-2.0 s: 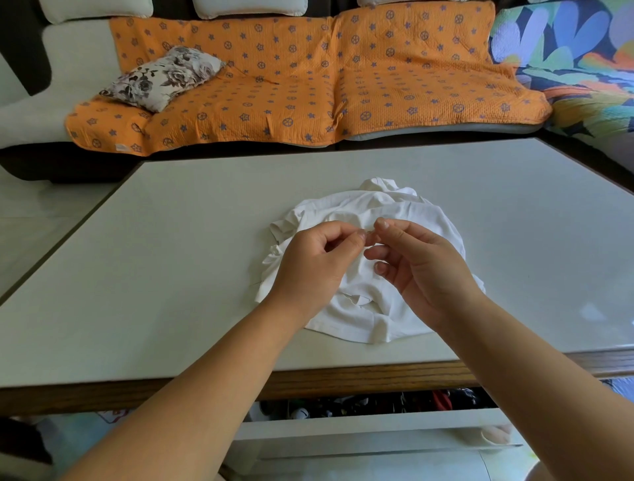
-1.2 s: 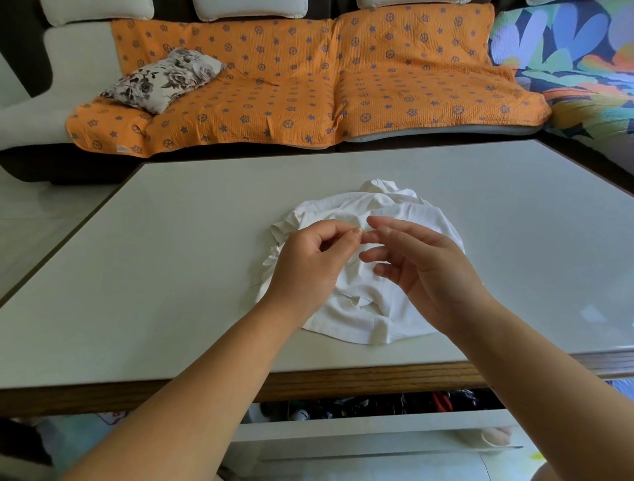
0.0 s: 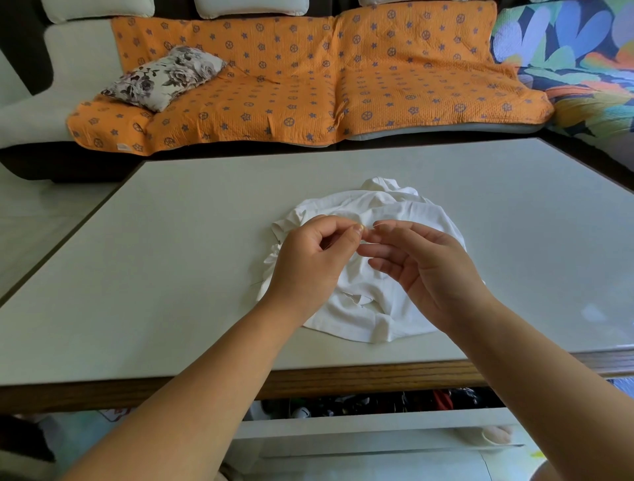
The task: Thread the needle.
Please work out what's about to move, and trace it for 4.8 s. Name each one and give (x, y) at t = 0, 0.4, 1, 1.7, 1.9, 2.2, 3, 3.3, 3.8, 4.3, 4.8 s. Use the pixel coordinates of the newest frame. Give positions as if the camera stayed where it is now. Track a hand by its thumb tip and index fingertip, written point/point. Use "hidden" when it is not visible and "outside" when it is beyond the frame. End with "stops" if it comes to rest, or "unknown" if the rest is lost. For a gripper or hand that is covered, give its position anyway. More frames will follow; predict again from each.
thin sewing needle: (363, 228) (362, 228) (361, 230) (358, 228) (360, 228) (358, 226) (367, 229) (349, 231) (305, 235) (275, 256) (250, 254)
white sewing thread: (371, 228) (370, 228) (371, 230) (372, 229) (373, 229) (363, 230) (370, 229) (383, 217) (401, 206) (419, 206) (426, 203)
left hand: (353, 229)/(366, 232) (352, 229)/(364, 233) (354, 230)/(366, 234) (351, 231)/(362, 234) (352, 230)/(362, 233) (349, 228)/(361, 231) (358, 231)/(372, 235) (344, 231)/(357, 236) (301, 236)/(311, 243) (268, 253)/(273, 258) (243, 252)/(252, 255)
right hand: (382, 229)/(373, 229) (382, 230)/(373, 229) (382, 232)/(376, 236) (384, 229)/(377, 231) (385, 228)/(379, 232) (388, 235)/(372, 220) (379, 226)/(368, 225) (409, 207)/(410, 207) (438, 197)/(432, 199) (448, 202)/(437, 205) (455, 199)/(445, 202)

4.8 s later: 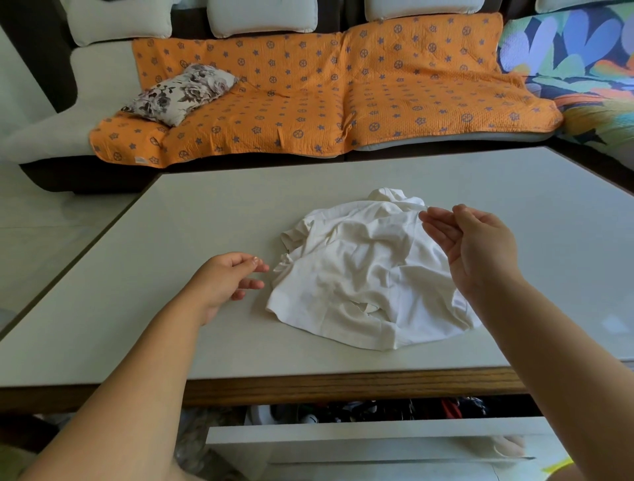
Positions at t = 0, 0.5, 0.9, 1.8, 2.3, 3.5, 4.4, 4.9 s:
white sewing thread: (430, 213) (428, 212) (421, 211) (370, 245) (365, 251) (369, 246) (365, 256) (363, 251)
left hand: (254, 261)/(262, 264) (251, 258)/(256, 256) (239, 265)/(244, 258) (360, 255)/(371, 261) (357, 256)/(367, 260) (357, 254)/(368, 242) (367, 258)/(367, 253) (360, 254)/(366, 255)
right hand: (458, 210)/(448, 212) (457, 210)/(446, 213) (439, 207)/(434, 211) (382, 234)/(369, 235) (378, 246)/(364, 236) (369, 242)/(374, 257) (370, 250)/(373, 265) (368, 253)/(354, 250)

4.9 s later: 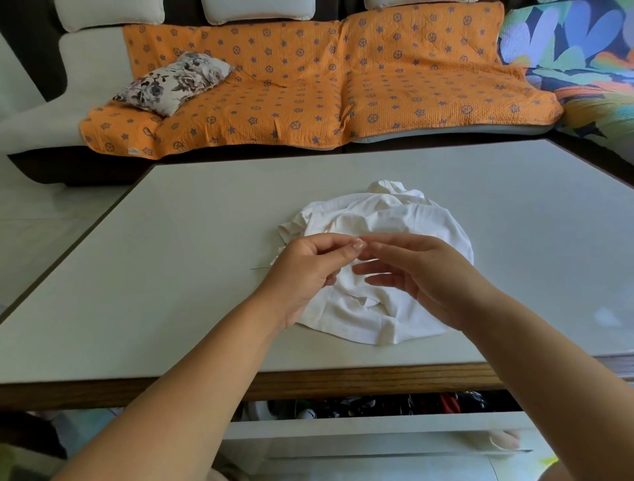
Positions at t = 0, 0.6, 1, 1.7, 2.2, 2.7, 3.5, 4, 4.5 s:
white sewing thread: (365, 244) (362, 246) (361, 247) (360, 247) (364, 259) (357, 268) (367, 257) (368, 248) (368, 250)
left hand: (360, 247)/(367, 248) (355, 246)/(364, 254) (353, 245)/(362, 252) (354, 246)/(362, 255) (356, 259)/(364, 269) (352, 274)/(361, 282) (360, 254)/(364, 256) (358, 245)/(364, 248) (361, 249)/(367, 251)
right hand: (370, 246)/(354, 243) (366, 249)/(366, 255) (366, 249)/(371, 255) (363, 250)/(361, 251) (366, 260)/(373, 264) (364, 270)/(370, 274) (373, 259)/(381, 254) (374, 255)/(374, 254) (370, 253)/(372, 254)

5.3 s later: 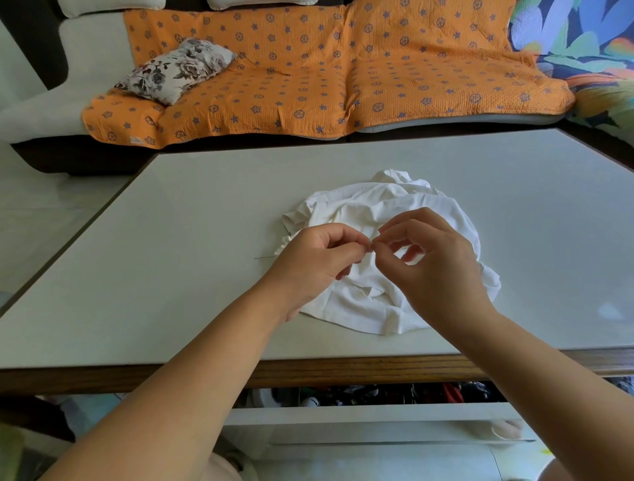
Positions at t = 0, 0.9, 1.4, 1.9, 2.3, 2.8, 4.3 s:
right hand: (376, 247)/(377, 246) (376, 250)/(378, 249) (376, 248)/(376, 247) (379, 244)/(373, 243) (376, 254)/(370, 226) (379, 249)/(371, 250) (372, 249)/(356, 245)

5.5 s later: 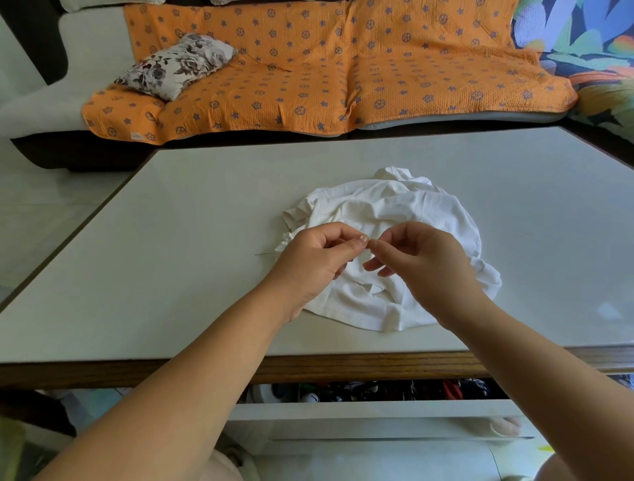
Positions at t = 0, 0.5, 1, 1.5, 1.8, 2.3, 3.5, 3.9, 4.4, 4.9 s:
white sewing thread: (368, 241) (369, 243) (364, 257) (357, 265) (367, 256) (370, 240) (373, 240) (369, 246) stops
left hand: (364, 238)/(372, 247) (364, 240)/(372, 245) (356, 259)/(364, 270) (356, 269)/(361, 280) (368, 253)/(364, 249) (360, 237)/(362, 240) (360, 246)/(373, 235) (358, 254)/(371, 253) (363, 243)/(372, 249) (365, 251)/(370, 257)
right hand: (370, 241)/(377, 251) (374, 247)/(375, 249) (368, 258)/(373, 261) (365, 267)/(367, 268) (372, 259)/(383, 249) (383, 245)/(383, 236) (376, 242)/(377, 244) (374, 246)/(376, 247) stops

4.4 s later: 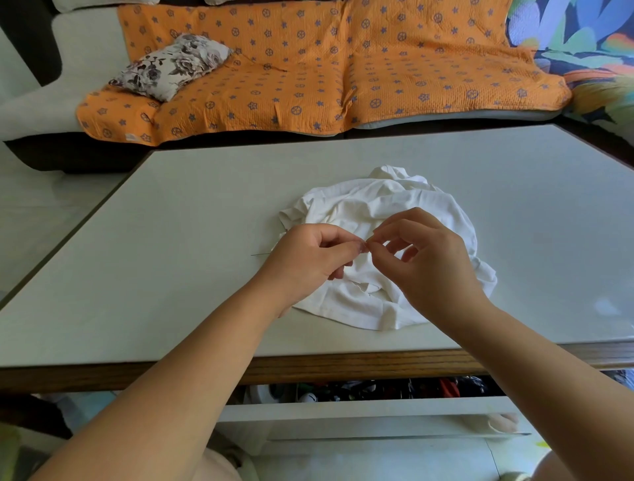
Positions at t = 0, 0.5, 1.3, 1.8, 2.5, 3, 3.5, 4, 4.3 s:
white sewing thread: (366, 244) (366, 248) (367, 246) (366, 248) (371, 245) (361, 249) (357, 259) (367, 256) (380, 232)
left hand: (358, 242)/(367, 248) (360, 250)/(365, 257) (362, 244)/(368, 249) (359, 246)/(366, 254) (364, 240)/(373, 246) (362, 245)/(368, 250) (359, 257)/(363, 266) (364, 253)/(368, 262) (344, 249)/(351, 260)
right hand: (371, 246)/(371, 248) (371, 249)/(370, 250) (374, 248)/(373, 250) (373, 250)/(372, 251) (372, 252)/(365, 231) (368, 253)/(361, 245) (361, 260)/(355, 257) (365, 253)/(371, 257) (409, 223)/(400, 214)

